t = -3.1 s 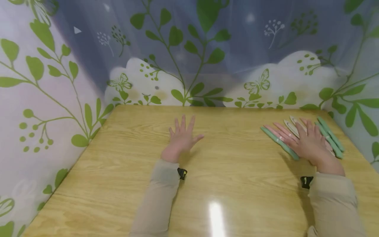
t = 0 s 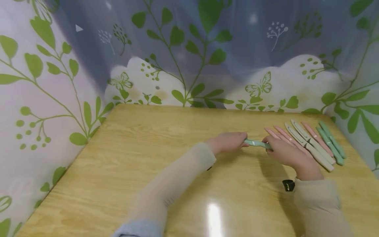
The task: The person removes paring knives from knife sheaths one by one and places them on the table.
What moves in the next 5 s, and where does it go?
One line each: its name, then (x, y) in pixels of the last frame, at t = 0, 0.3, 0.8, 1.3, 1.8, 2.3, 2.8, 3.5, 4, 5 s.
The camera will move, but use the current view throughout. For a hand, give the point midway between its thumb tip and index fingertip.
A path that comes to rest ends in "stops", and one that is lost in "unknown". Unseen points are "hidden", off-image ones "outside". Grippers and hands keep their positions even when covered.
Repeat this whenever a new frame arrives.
green-handled paring knife: (262, 145) (250, 145) (234, 149) stops
green knife sheath: (248, 142) (235, 142) (220, 149) stops
left hand: (243, 143) (232, 145) (220, 151) (219, 151) stops
right hand: (259, 145) (248, 146) (233, 149) stops

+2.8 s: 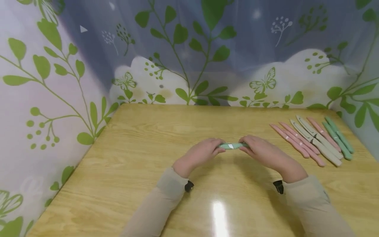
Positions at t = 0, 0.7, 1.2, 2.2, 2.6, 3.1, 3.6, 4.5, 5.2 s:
green-handled paring knife: (238, 145) (239, 146) (239, 145) (240, 145) (241, 145) (241, 145) (242, 145) (243, 144) (251, 138)
green knife sheath: (223, 146) (223, 146) (223, 147) (222, 146) (222, 146) (222, 146) (221, 146) (220, 145) (211, 138)
left hand: (224, 146) (224, 146) (224, 146) (223, 147) (223, 147) (223, 147) (222, 146) (220, 146) (212, 139)
right hand: (238, 145) (238, 146) (238, 146) (240, 146) (241, 146) (241, 146) (242, 146) (243, 145) (250, 139)

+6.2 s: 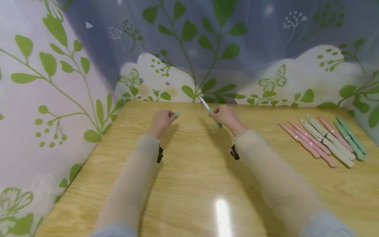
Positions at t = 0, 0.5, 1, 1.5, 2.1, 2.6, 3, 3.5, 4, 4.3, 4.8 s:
green-handled paring knife: (210, 111) (196, 117) (194, 117) (190, 119) (185, 121) stops
right hand: (211, 115) (196, 119) (193, 122) (190, 123) (187, 125) (213, 107) (252, 110) (282, 132) unknown

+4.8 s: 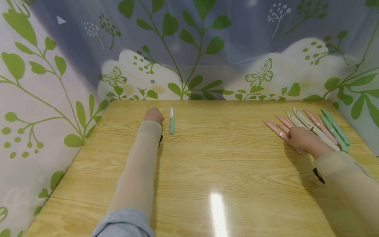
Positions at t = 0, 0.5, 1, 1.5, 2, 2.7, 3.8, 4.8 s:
pink-handled paring knife: (286, 138) (282, 131) (249, 127) (228, 138) (227, 140) stops
pink knife sheath: (272, 127) (267, 124) (232, 122) (213, 135) (213, 140) stops
left hand: (163, 118) (161, 112) (180, 105) (206, 123) (215, 130) (218, 141) (214, 145) (214, 145)
right hand: (281, 139) (276, 129) (244, 128) (226, 137) (225, 140) stops

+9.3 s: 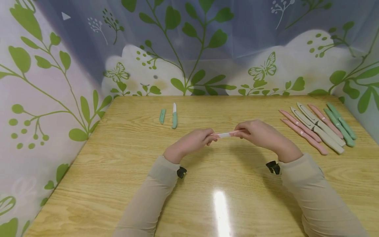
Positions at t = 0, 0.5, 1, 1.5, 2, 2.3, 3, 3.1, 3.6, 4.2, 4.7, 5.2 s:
pink-handled paring knife: (233, 134) (234, 133) (235, 133) (235, 132) (236, 133) (237, 132) (240, 130) (242, 129) (245, 124) (221, 108) (203, 111) (198, 117)
pink knife sheath: (214, 136) (214, 136) (213, 135) (213, 135) (213, 135) (212, 135) (210, 134) (208, 133) (204, 130) (196, 111) (188, 111) (187, 116)
left hand: (214, 139) (214, 139) (213, 139) (212, 139) (213, 139) (213, 138) (210, 137) (207, 136) (205, 133) (200, 111) (190, 112) (185, 114)
right hand: (233, 135) (233, 135) (234, 135) (234, 134) (235, 134) (235, 134) (238, 132) (240, 131) (241, 126) (217, 109) (202, 112) (198, 117)

